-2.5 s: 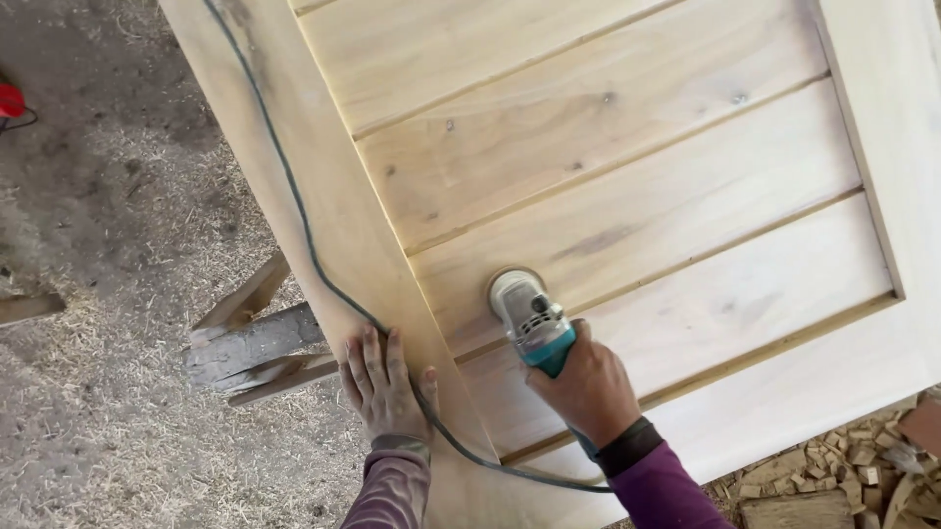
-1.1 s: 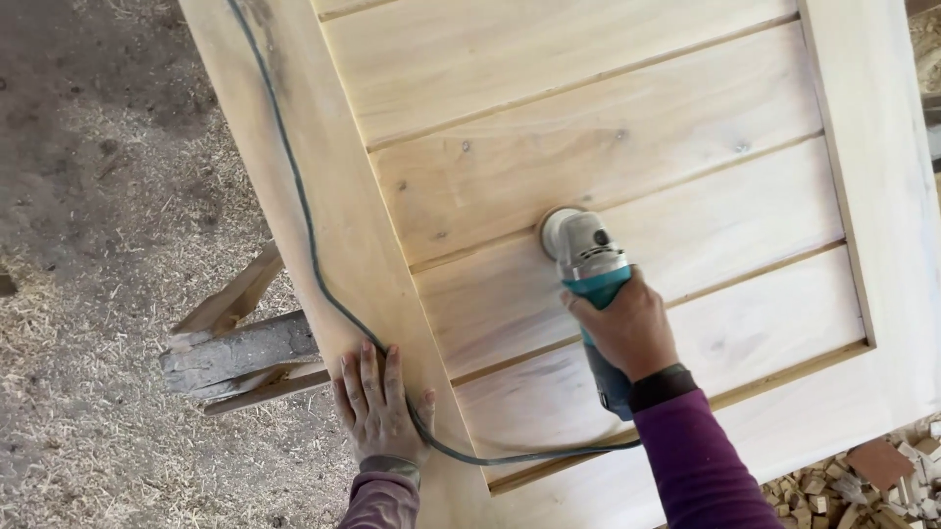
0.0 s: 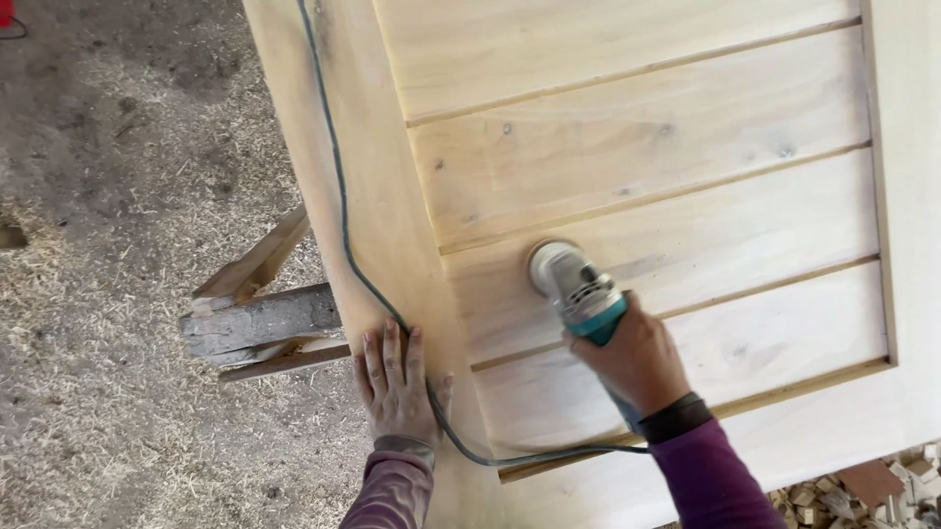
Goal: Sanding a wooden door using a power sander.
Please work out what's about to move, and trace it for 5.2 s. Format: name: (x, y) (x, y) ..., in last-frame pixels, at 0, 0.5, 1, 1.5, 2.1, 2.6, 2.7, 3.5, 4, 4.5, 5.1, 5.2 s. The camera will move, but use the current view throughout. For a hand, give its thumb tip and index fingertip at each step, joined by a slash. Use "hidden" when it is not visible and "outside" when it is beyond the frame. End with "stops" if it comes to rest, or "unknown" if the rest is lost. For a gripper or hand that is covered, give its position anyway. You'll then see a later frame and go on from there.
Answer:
teal and silver corded power sander: (594, 316) (739, 260) (804, 229) (835, 214) (853, 288) (790, 306) (774, 309) (795, 283) (842, 243) (667, 276) (821, 285) (844, 262)
left hand: (449, 371)/(415, 327) (472, 354)/(447, 313) (549, 300)/(517, 260) (555, 298)/(521, 261) (557, 299)/(523, 262) (558, 299)/(524, 257) (554, 300)/(522, 259) (563, 301)/(524, 262) (562, 301)/(524, 263) (554, 300)/(517, 264) (552, 306)/(524, 271) (550, 306)/(523, 271)
right hand: (571, 335)/(607, 311) (711, 265)/(740, 263) (781, 230)/(815, 237) (813, 206)/(831, 224) (830, 281)/(838, 285) (771, 306)/(792, 310) (756, 312)/(776, 315) (774, 293)/(795, 289) (819, 239)/(829, 247) (668, 296)/(692, 279) (798, 282)/(819, 287) (820, 258)/(839, 263)

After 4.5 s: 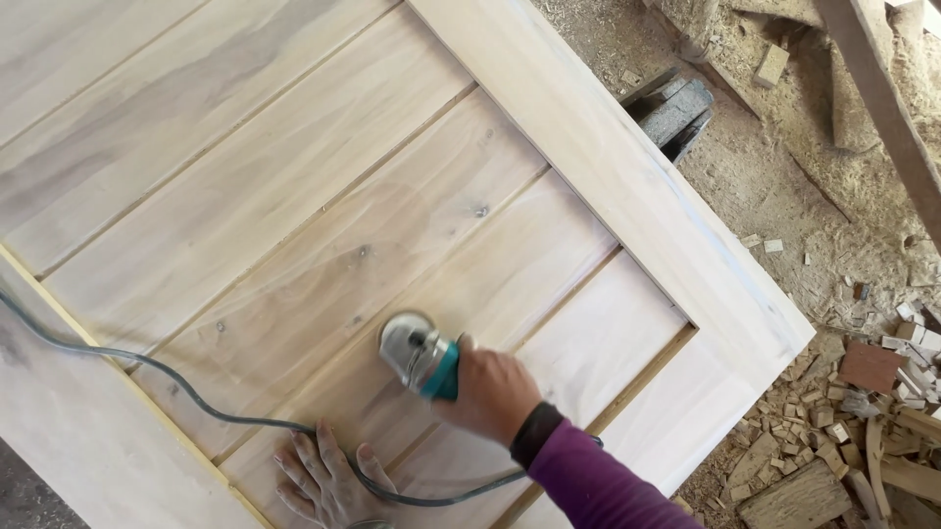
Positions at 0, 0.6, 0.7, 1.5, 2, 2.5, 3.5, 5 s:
teal and silver corded power sander: (440, 373) (589, 301) (596, 272) (469, 323) (365, 481) (513, 369) (580, 343) outside
left hand: (363, 440)/(318, 422) (356, 453)/(325, 426) (352, 455)/(327, 425) outside outside outside outside outside
right hand: (443, 395)/(470, 359) (562, 313)/(595, 298) (568, 283)/(601, 268) (453, 342)/(492, 316) (373, 508)/(398, 456) (499, 396)/(529, 359) (558, 358)/(588, 341) outside

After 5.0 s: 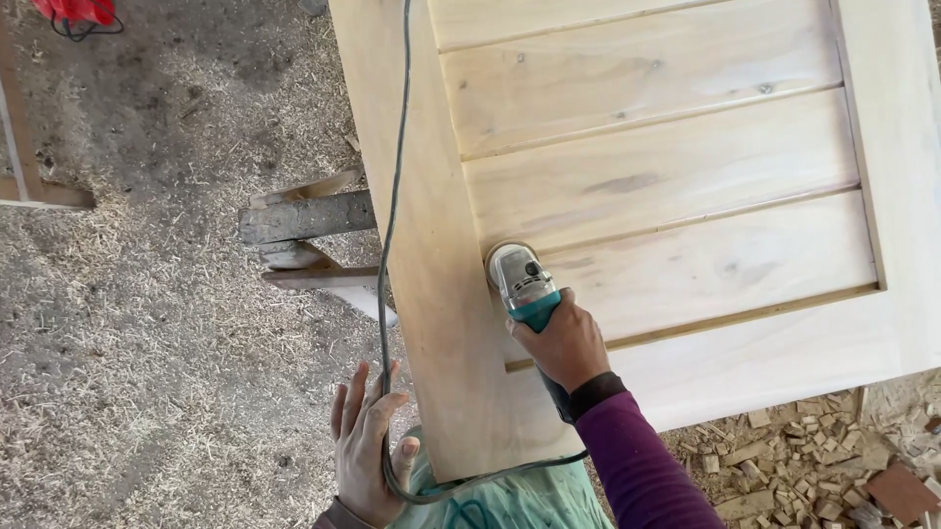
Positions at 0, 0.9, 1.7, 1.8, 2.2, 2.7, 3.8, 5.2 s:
teal and silver corded power sander: (535, 309) (694, 298) (601, 336) (641, 322) (577, 318) (532, 318) (609, 366) (666, 312)
left hand: (411, 434)/(402, 396) (452, 437)/(435, 398) (434, 435)/(418, 397) (437, 437)/(418, 397) (434, 437)/(419, 396) (431, 439)/(418, 394) (524, 416)/(493, 373) (537, 405)/(512, 361)
right hand: (514, 323)/(555, 310) (660, 297)/(688, 303) (578, 350)/(608, 334) (611, 330)/(645, 323) (552, 326)/(586, 318) (507, 332)/(549, 316) (593, 383)/(625, 365) (645, 317)/(674, 318)

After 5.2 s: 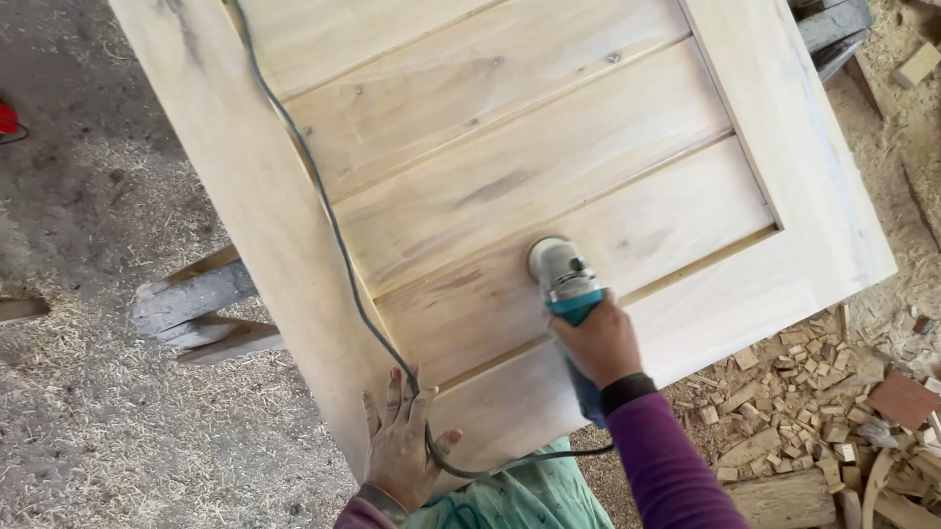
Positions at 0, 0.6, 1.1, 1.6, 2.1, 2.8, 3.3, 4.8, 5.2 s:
teal and silver corded power sander: (573, 303) (467, 364) (586, 326) (704, 256) (707, 217) (734, 260) (699, 280) (714, 242) (668, 238)
left hand: (459, 428)/(431, 388) (422, 450)/(393, 407) (494, 390)/(459, 337) (527, 345)/(492, 300) (527, 337)/(492, 296) (526, 339)/(492, 295) (522, 340)/(489, 297) (496, 356)/(457, 315) (495, 355)/(455, 315)
right hand: (551, 314)/(585, 306) (465, 390)/(493, 352) (576, 350)/(606, 321) (682, 259)/(715, 263) (686, 218)/(710, 231) (712, 257)/(739, 272) (677, 284)/(706, 294) (690, 246)/(718, 242) (650, 249)/(673, 245)

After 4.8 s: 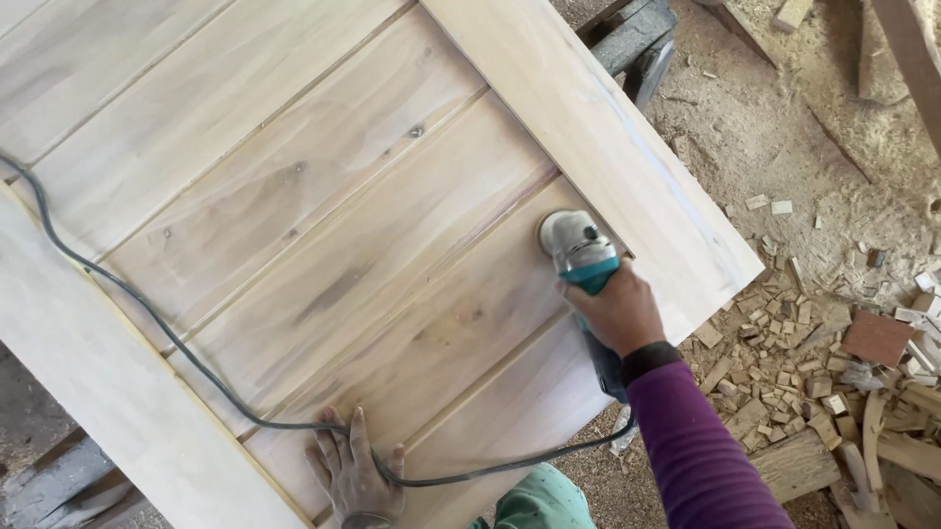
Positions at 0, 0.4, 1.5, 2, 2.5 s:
teal and silver corded power sander: (590, 273) (543, 281) (516, 366) (578, 269) (603, 272)
left hand: (400, 443)/(352, 409) (398, 443)/(351, 410) (389, 444)/(338, 406) (407, 386)/(359, 352) (407, 384)/(362, 351)
right hand: (564, 286)/(597, 269) (524, 299)/(553, 284) (503, 393)/(530, 359) (550, 277)/(584, 272) (571, 282)/(611, 274)

